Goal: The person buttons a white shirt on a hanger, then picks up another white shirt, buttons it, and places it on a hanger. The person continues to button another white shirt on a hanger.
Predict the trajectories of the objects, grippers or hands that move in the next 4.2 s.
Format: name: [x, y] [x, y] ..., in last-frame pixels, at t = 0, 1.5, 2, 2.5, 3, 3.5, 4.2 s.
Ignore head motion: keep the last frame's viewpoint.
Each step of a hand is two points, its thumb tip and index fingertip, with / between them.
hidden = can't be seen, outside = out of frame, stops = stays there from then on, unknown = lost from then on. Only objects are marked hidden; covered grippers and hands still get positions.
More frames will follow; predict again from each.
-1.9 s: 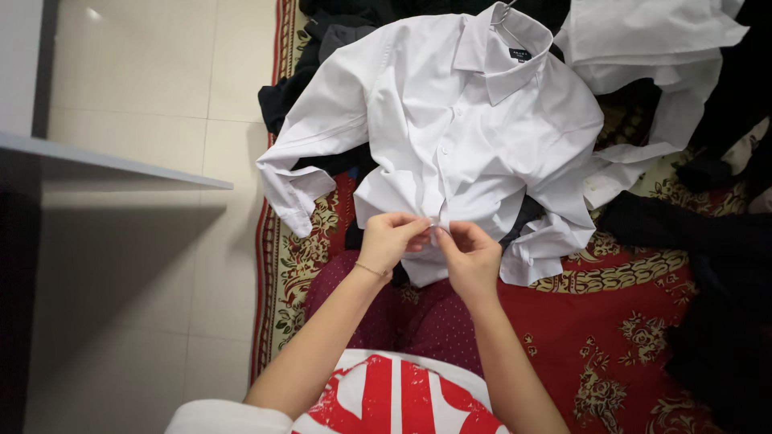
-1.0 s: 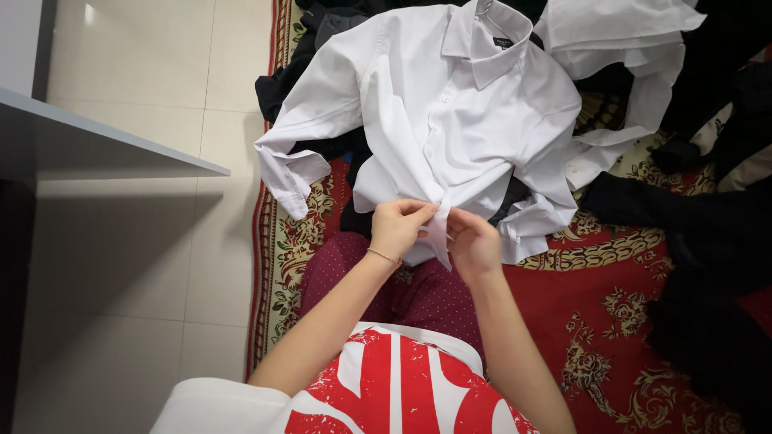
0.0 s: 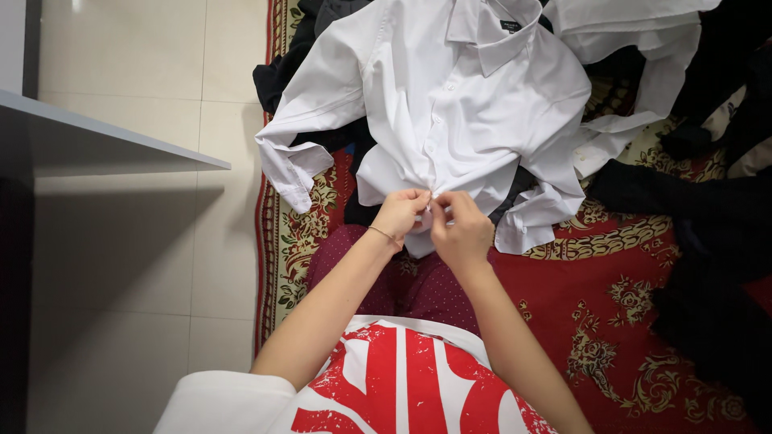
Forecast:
white dress shirt on a wire hanger: [449, 115] [454, 120] [458, 117] [458, 111] [460, 110] [458, 114] [422, 133]
left hand: [428, 193]/[433, 202] [403, 155]/[412, 165] [442, 191]/[442, 184] [469, 192]/[458, 154] [465, 173]/[460, 161] [404, 164]/[409, 156] [357, 257]/[351, 260]
right hand: [434, 203]/[440, 202] [515, 150]/[506, 152] [495, 148]/[478, 145] [500, 149]/[473, 156] [502, 173]/[472, 148] [498, 186]/[502, 145] [415, 249]/[411, 254]

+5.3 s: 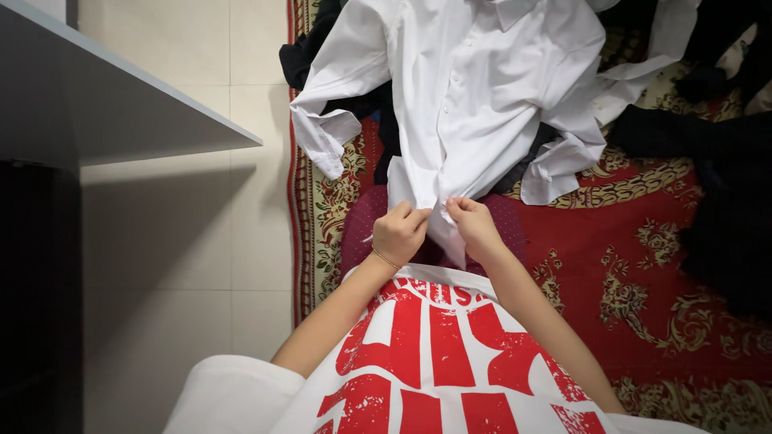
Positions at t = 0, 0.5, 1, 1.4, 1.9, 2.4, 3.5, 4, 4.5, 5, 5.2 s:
white dress shirt on a wire hanger: [464, 96] [467, 94] [458, 95] [464, 86] [465, 82] [464, 84] [471, 83] [471, 82] [466, 88] [467, 77] [462, 89]
left hand: [425, 217]/[429, 212] [430, 221]/[433, 218] [431, 203]/[431, 197] [426, 197]/[420, 197] [431, 199]/[431, 198] [432, 198]/[431, 197] [434, 192]/[437, 197] [435, 184]/[439, 193] [436, 185]/[433, 186] [429, 198]/[430, 194] [409, 213]/[408, 213]
right hand: [447, 200]/[442, 206] [443, 198]/[431, 208] [442, 202]/[438, 202] [449, 204]/[443, 203] [443, 207]/[441, 200] [445, 206]/[440, 200] [441, 202]/[443, 198] [439, 197]/[445, 194] [448, 187]/[443, 195] [459, 184]/[457, 190] [486, 161]/[486, 166]

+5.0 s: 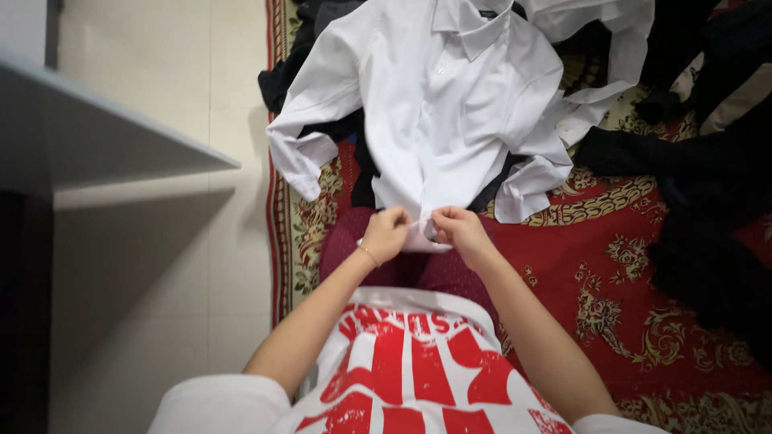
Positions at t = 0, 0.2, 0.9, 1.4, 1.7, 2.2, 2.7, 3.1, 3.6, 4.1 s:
white dress shirt on a wire hanger: [437, 115] [434, 117] [434, 101] [443, 94] [464, 45] [515, 82] [535, 166] [573, 223] [559, 246] [546, 204]
left hand: [408, 228]/[409, 224] [390, 243]/[388, 242] [385, 82]/[384, 78] [396, 58]/[392, 44] [409, 25]/outside [415, 52]/[415, 55] outside outside outside [313, 5]/outside
right hand: [436, 213]/[434, 219] [460, 191]/[460, 194] [512, 63]/[533, 29] [509, 104]/[530, 92] [541, 69]/[541, 62] [630, 65]/[627, 50] outside outside [771, 8]/outside outside

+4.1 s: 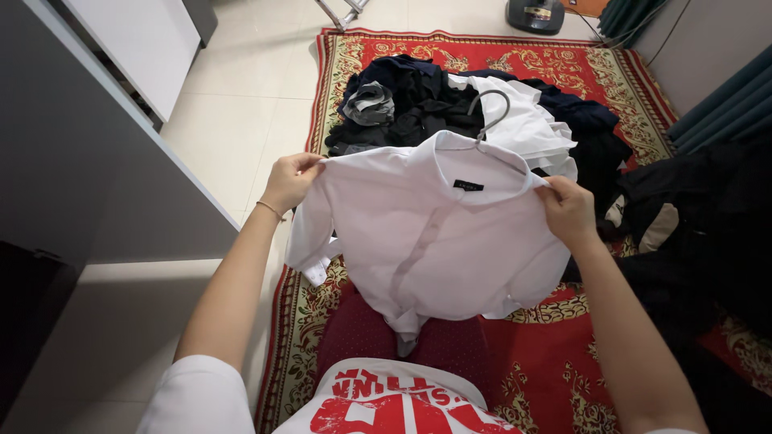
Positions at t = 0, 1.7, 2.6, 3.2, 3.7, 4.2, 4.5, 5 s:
white dress shirt on a wire hanger: [432, 239] [657, 393] [602, 347] stops
off-white dress shirt on a wire hanger: [521, 123] [521, 123] [521, 123] [433, 153] [390, 197] [372, 223] [382, 235] [383, 221]
left hand: [322, 166]/[324, 162] [423, 289]/[419, 283] [381, 279]/[377, 277] [388, 229]/[391, 236] [279, 310]/[286, 310] [322, 291]/[322, 282] [374, 263]/[372, 259] [403, 203]/[405, 190]
right hand: [539, 185]/[540, 181] outside [467, 198]/[469, 193] [371, 257]/[364, 238] [369, 323]/[358, 317] [431, 295]/[429, 296] [450, 274]/[454, 276] [451, 256]/[468, 257]

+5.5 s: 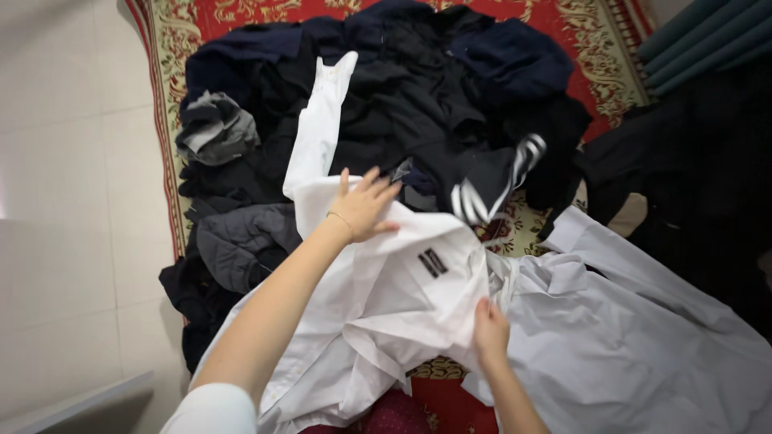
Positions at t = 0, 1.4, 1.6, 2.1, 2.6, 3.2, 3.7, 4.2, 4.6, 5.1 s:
off-white dress shirt on a wire hanger: [374, 295] [339, 311] [342, 307] [346, 314] [334, 318] [332, 326] [326, 331] stops
left hand: [393, 226]/[394, 186] [271, 253]/[258, 238] [276, 222]/[285, 228] [290, 241]/[287, 244] [286, 244]/[285, 253] [297, 241]/[297, 245] [297, 246]/[294, 246] [298, 244]/[290, 259] [299, 244]/[285, 264] [295, 247]/[286, 266]
right hand: [483, 298]/[477, 304] [455, 229]/[459, 221] [456, 214]/[463, 206] [451, 230]/[449, 228] [440, 235]/[441, 235] [392, 249]/[407, 244] [404, 257]/[403, 266] [419, 231]/[404, 242] [420, 231]/[406, 238] [420, 242]/[410, 243]

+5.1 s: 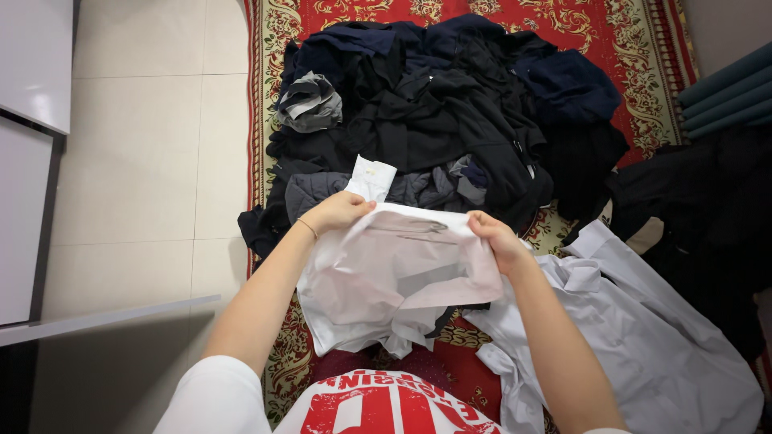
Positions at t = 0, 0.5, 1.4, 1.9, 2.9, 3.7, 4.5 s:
off-white dress shirt on a wire hanger: [388, 277] [384, 282] [393, 276] [379, 263] [380, 249] [384, 245] [389, 247]
left hand: [375, 203]/[361, 219] [374, 217]/[357, 223] [317, 241]/[310, 249] [340, 232]/[331, 224] [365, 236]/[370, 231] [388, 253]/[389, 247] [394, 252]/[393, 253]
right hand: [475, 217]/[464, 218] [454, 248]/[458, 247] [492, 233]/[502, 245] [458, 219]/[462, 215] [402, 251]/[403, 254] stops

